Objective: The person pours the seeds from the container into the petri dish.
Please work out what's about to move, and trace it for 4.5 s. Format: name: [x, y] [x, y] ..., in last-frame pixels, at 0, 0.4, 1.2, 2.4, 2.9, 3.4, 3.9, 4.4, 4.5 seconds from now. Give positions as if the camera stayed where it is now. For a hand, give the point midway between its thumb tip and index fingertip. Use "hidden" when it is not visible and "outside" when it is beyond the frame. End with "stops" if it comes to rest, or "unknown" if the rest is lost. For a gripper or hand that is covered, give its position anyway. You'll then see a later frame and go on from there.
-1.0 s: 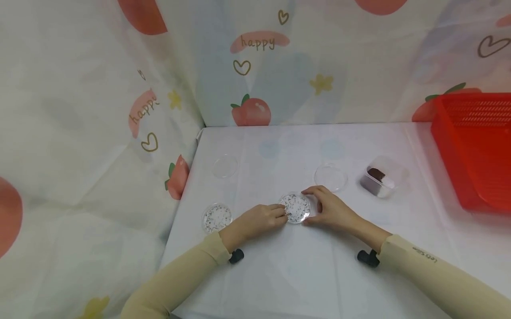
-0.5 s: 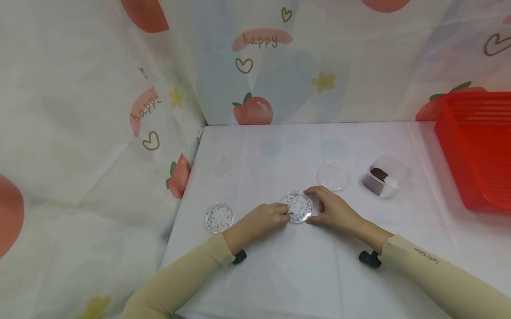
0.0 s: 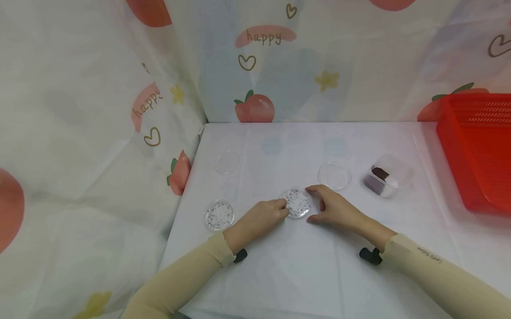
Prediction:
covered petri dish with sparse seeds: [295, 203] [257, 184] [215, 186] stops
clear square seed container: [386, 176] [386, 176] [393, 178] [385, 177] [381, 180] [339, 194] [326, 195] [320, 194] [319, 193]
clear petri dish base: [334, 175] [334, 175] [334, 175] [337, 180] [319, 199] [303, 211] stops
left hand: [292, 211] [260, 195] [232, 200] [349, 176] [331, 197] [314, 206] stops
right hand: [316, 203] [364, 183] [410, 178] [404, 178] [396, 179] [355, 193] [341, 195] [336, 194] [336, 194]

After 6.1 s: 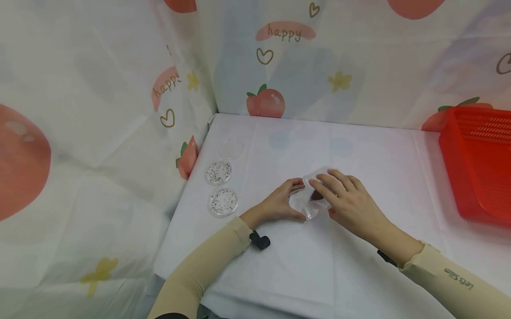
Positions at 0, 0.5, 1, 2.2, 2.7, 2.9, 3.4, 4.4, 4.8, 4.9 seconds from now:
clear square seed container: [319, 188] [319, 188] [323, 189] [363, 177] stops
clear petri dish lid: [232, 148] [232, 148] [232, 148] [232, 148] [232, 148] [232, 148] [232, 148] [232, 148] [234, 152] [240, 156]
left hand: [313, 198] [313, 198] [313, 198] [314, 199] [315, 199] [316, 199] [315, 199] [275, 156] [254, 156] [256, 159]
right hand: [331, 195] [329, 195] [336, 190] [380, 176] [360, 188] [333, 197] [321, 199] [319, 200] stops

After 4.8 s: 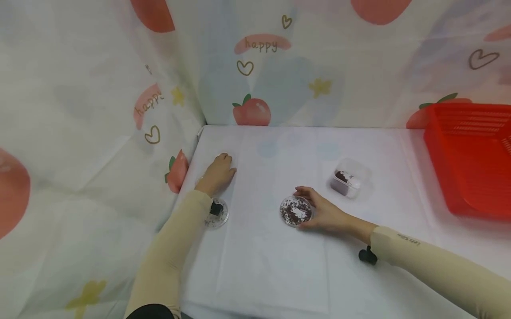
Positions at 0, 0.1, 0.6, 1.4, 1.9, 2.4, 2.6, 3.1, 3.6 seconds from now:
clear petri dish lid: [222, 161] [228, 164] [258, 191] [282, 203] [290, 207] [294, 208] stops
left hand: [242, 164] [244, 167] [264, 198] [280, 195] [288, 197] [294, 198] stops

